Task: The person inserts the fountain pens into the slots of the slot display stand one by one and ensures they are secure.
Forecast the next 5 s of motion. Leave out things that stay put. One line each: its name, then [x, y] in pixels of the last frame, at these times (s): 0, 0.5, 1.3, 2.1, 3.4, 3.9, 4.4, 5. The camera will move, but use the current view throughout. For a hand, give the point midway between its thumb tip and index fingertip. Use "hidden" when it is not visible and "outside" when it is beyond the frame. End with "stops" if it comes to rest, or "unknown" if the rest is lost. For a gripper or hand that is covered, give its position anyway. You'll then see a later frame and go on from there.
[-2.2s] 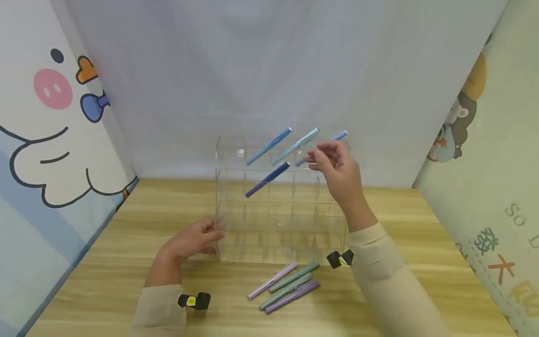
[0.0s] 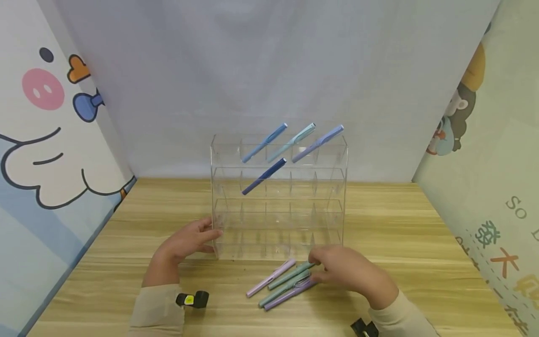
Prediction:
purple fountain pen: [291, 294] [291, 293] [292, 288] [300, 275] [318, 232] [321, 208] [318, 164] [300, 171]
right hand: [305, 267] [308, 276] [309, 270] [305, 250] [326, 209] [332, 188] [332, 149] [315, 154]

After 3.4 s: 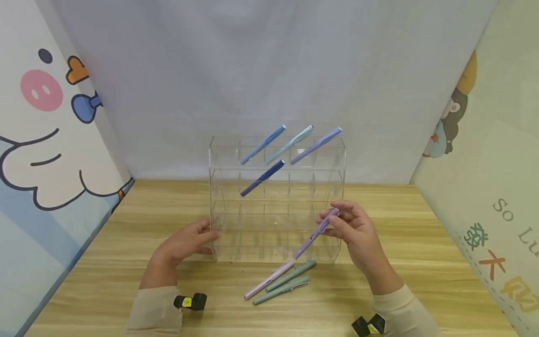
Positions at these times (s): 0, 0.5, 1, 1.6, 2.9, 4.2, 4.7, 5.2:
purple fountain pen: [317, 233] [319, 209] [317, 165] [299, 172] [288, 180] stops
right hand: [324, 210] [330, 190] [330, 151] [313, 156] [299, 166] [327, 173] [327, 202] [302, 242]

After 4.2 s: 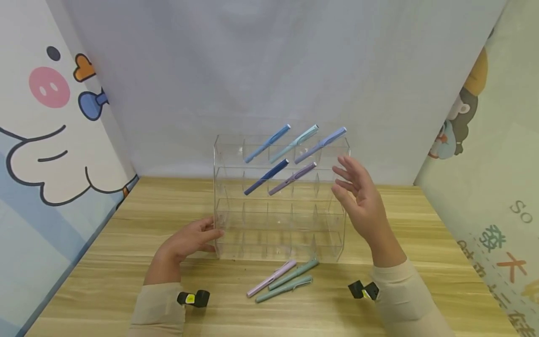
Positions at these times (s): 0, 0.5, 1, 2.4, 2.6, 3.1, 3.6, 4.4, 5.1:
green fountain pen: [284, 289] [284, 289] [284, 289] [284, 288] [284, 288] [284, 282] [291, 275] [334, 240] [350, 181]
right hand: [332, 173] [330, 202] [305, 242] [302, 279] [304, 277] [299, 270] [296, 259] [328, 217] [359, 165]

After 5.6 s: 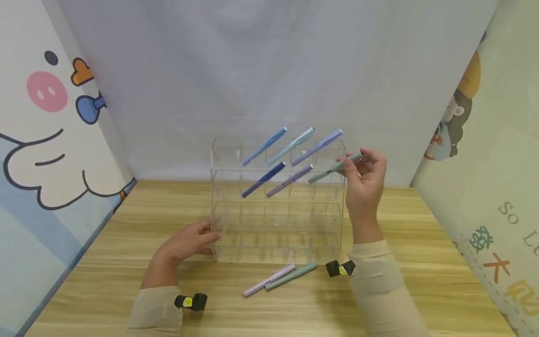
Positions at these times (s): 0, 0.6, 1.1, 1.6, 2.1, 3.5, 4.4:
green fountain pen: [336, 168] [316, 180] stops
green fountain pen: [291, 276] [291, 276] [291, 276] [291, 276] [291, 276] [291, 277] [296, 288]
right hand: [345, 155] [326, 166] [325, 168] [328, 169] [351, 164] [297, 268] [310, 278]

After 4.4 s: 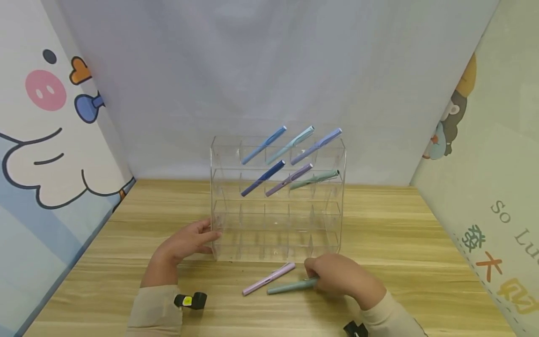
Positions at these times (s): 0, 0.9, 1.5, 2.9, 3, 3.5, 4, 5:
green fountain pen: [296, 286] [290, 260] [303, 232] [269, 206] [266, 208] stops
right hand: [309, 277] [301, 238] [317, 210] [276, 193] [275, 194] [273, 197] [271, 197] [284, 237]

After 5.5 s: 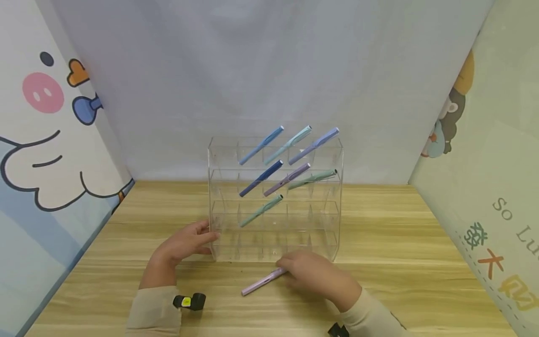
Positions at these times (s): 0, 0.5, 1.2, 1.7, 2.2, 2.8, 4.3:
pale pink fountain pen: [267, 279] [270, 275] [268, 275] [274, 270] [292, 239] [309, 194] [285, 211]
right hand: [278, 267] [288, 273] [282, 265] [278, 254] [295, 217] [317, 180] [296, 194]

